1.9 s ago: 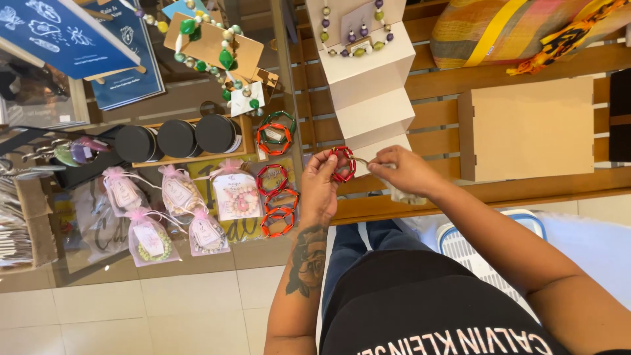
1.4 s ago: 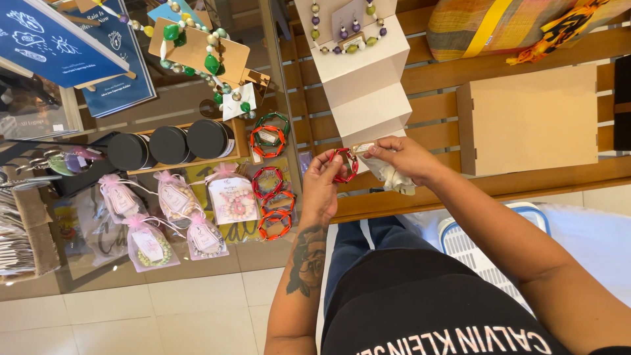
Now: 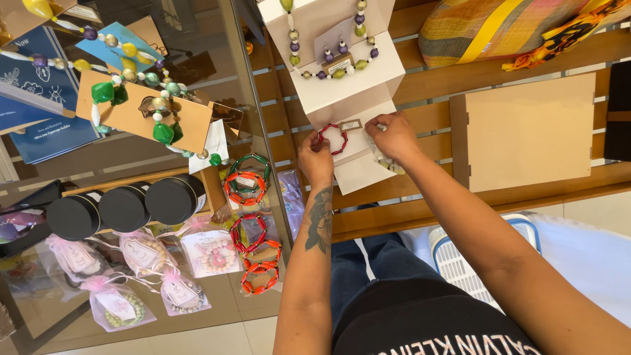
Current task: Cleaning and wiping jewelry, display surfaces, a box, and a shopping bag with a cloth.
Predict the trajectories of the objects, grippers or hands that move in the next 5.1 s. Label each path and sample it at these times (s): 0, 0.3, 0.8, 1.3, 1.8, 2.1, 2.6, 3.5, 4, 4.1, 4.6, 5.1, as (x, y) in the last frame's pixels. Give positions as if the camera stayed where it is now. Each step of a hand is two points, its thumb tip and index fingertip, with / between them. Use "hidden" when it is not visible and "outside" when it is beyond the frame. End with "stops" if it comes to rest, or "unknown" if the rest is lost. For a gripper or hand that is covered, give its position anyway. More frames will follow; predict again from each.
red beaded bracelet: (332, 139) (331, 138) (330, 135) (329, 134) (328, 136) (332, 136) (331, 132) (337, 135) (344, 145) (343, 143) (339, 141) (332, 134)
cream cleaning cloth: (385, 160) (394, 158) (375, 170) (369, 165) (365, 152) (366, 161) (368, 162) (366, 173) (379, 173) (378, 173) (377, 162) (376, 146)
left hand: (328, 141)/(318, 133) (326, 143)/(316, 136) (326, 143)/(317, 135) (330, 141)/(318, 134) (325, 143)/(317, 134) (327, 145)/(320, 135) (328, 134)/(326, 127) (340, 137)/(333, 127) (352, 150)/(342, 130) (351, 148)/(340, 128) (344, 141)/(335, 129) (325, 135)/(317, 126)
right hand: (369, 129)/(369, 127) (382, 129)/(378, 124) (355, 149)/(344, 139) (351, 133)/(354, 130) (350, 123)/(347, 119) (348, 133)/(349, 131) (359, 135)/(350, 129) (353, 156)/(342, 124) (363, 149)/(358, 136) (361, 148)/(356, 135) (364, 139)/(364, 133) (362, 124)/(362, 116)

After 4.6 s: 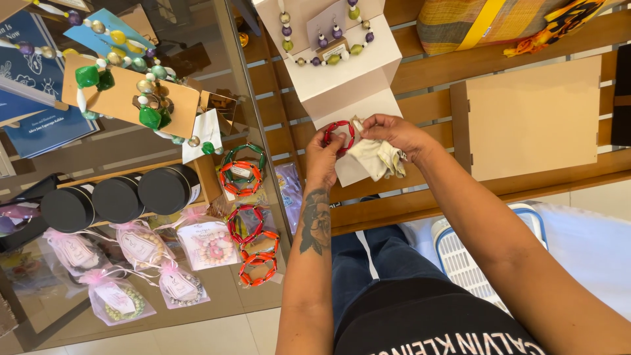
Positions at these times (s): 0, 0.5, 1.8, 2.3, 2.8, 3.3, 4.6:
red beaded bracelet: (339, 137) (332, 130) (328, 123) stops
cream cleaning cloth: (378, 158) (376, 141) (354, 151) (367, 165) (353, 208) (346, 230) (327, 276)
orange beaded bracelet: (241, 178) (241, 178) (241, 178) (241, 178) (241, 178) (241, 182) (303, 216)
left hand: (344, 137)/(335, 125) (325, 131)/(316, 122) (321, 137)/(305, 124) (330, 151)/(307, 134) (299, 206)/(290, 187) (259, 202)/(248, 202) (290, 240)/(288, 221)
right hand: (364, 135)/(364, 128) (362, 119)/(362, 111) (346, 130)/(339, 113) (364, 134)/(362, 132) (350, 195)/(346, 187) (345, 216)/(341, 204) (329, 277)/(308, 270)

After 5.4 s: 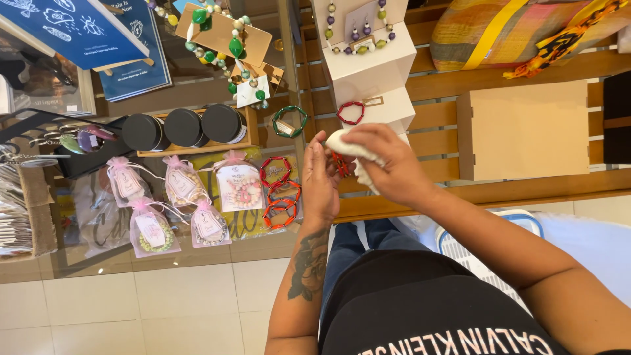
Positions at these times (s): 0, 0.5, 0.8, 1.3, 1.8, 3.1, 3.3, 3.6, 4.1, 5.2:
cream cleaning cloth: (355, 151) (379, 206) (379, 196) (387, 179) (403, 149) (403, 118) (401, 117) (400, 111) (395, 118) (372, 120)
orange beaded bracelet: (338, 164) (334, 157) (345, 157) (362, 144) (383, 116) (377, 87) (378, 85) (379, 83) (379, 79) (375, 91)
left hand: (314, 146)/(321, 133) (320, 147)/(320, 137) (332, 150)/(330, 138) (354, 150)/(349, 137) (373, 121)/(367, 111) (369, 96)/(363, 88) (369, 96)/(364, 85) (368, 98)/(362, 84) (376, 101)/(372, 85) (355, 107)/(346, 95)
right hand: (359, 156)/(342, 139) (363, 182)/(362, 184) (365, 166)/(358, 165) (378, 149)/(376, 151) (395, 120)/(394, 123) (395, 90)/(399, 83) (395, 90)/(400, 81) (398, 86)/(405, 71) (395, 94)/(393, 90) (374, 119)/(368, 103)

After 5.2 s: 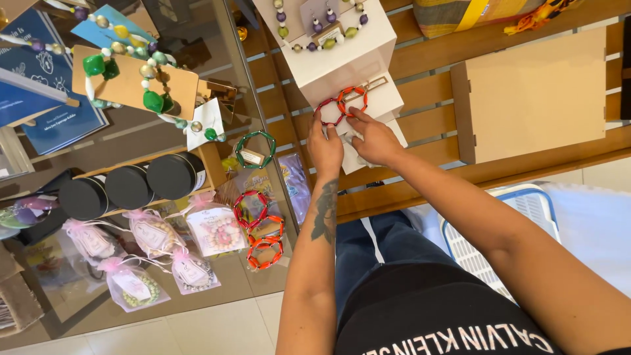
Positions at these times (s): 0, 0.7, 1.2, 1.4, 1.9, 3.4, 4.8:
cream cleaning cloth: (353, 141) (356, 167) (329, 195) (321, 193) (303, 211) (351, 198) (433, 146)
green beaded bracelet: (255, 150) (255, 150) (255, 150) (259, 156) hidden (326, 194) (374, 119)
left hand: (332, 125)/(320, 111) (352, 152)/(332, 132) (297, 184)/(285, 162) (276, 176)/(262, 162) (306, 206)/(305, 193) (306, 203)/(315, 201) (371, 121)/(361, 113)
right hand: (355, 141)/(346, 120) (352, 168)/(344, 150) (317, 195)/(315, 163) (316, 188)/(316, 164) (313, 217)/(290, 210) (357, 199)/(335, 180) (408, 125)/(408, 121)

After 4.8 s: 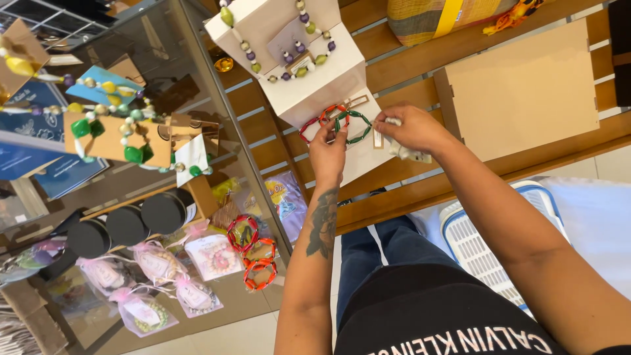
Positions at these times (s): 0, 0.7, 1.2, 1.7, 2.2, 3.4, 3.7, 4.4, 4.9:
cream cleaning cloth: (402, 148) (378, 101) (407, 92) (364, 178) (371, 154) (345, 191) (304, 236) (272, 255) (250, 264)
green beaded bracelet: (352, 127) (355, 109) stops
red beaded bracelet: (243, 232) (243, 232) (243, 232) (243, 232) (243, 232) (243, 232) (243, 232) (225, 238) (275, 241)
left hand: (344, 130)/(335, 123) (345, 114)/(341, 112) (343, 120)/(336, 114) (348, 177)/(341, 165) (339, 189)/(333, 178) (332, 189)/(327, 172) (275, 238)/(270, 223) (216, 264)/(216, 259) (237, 258)/(253, 243)
right hand: (376, 130)/(377, 127) (372, 96)/(370, 95) (405, 83)/(407, 55) (360, 172)/(351, 156) (366, 146)/(358, 123) (334, 182)/(329, 164) (292, 225)/(284, 205) (270, 252)/(259, 230) (265, 262)/(233, 259)

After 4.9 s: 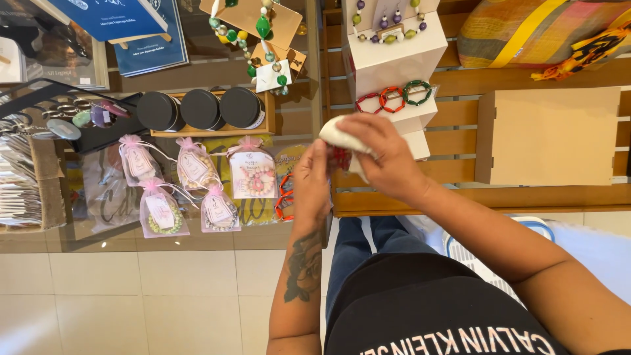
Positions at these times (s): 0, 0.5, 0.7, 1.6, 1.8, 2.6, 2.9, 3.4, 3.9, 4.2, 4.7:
cream cleaning cloth: (345, 139) (354, 134) (343, 160) (358, 139) (359, 171) (363, 146) (370, 141) (390, 148) (408, 151) (418, 192) (411, 189)
red beaded bracelet: (338, 158) (335, 153) (331, 142) (348, 159) (333, 144) (353, 159) (358, 157) (352, 148) (352, 148) (362, 144) (388, 151)
left hand: (319, 146)/(333, 140) (316, 141)/(332, 136) (320, 143)/(330, 136) (321, 138)/(338, 135) (308, 133)/(326, 127) (363, 153)/(359, 142) (365, 152)/(362, 149) (343, 138)/(346, 135) (359, 139)/(349, 133) (379, 140)/(364, 132) (393, 135)/(386, 137)
right hand: (354, 147)/(338, 125) (363, 140)/(346, 121) (360, 175)/(334, 157) (370, 151)/(349, 133) (379, 181)/(354, 173) (381, 151)/(360, 143) (381, 147)/(361, 133) (394, 150)/(375, 133) (406, 150)/(389, 135) (395, 174)/(395, 186) (400, 157)/(396, 171)

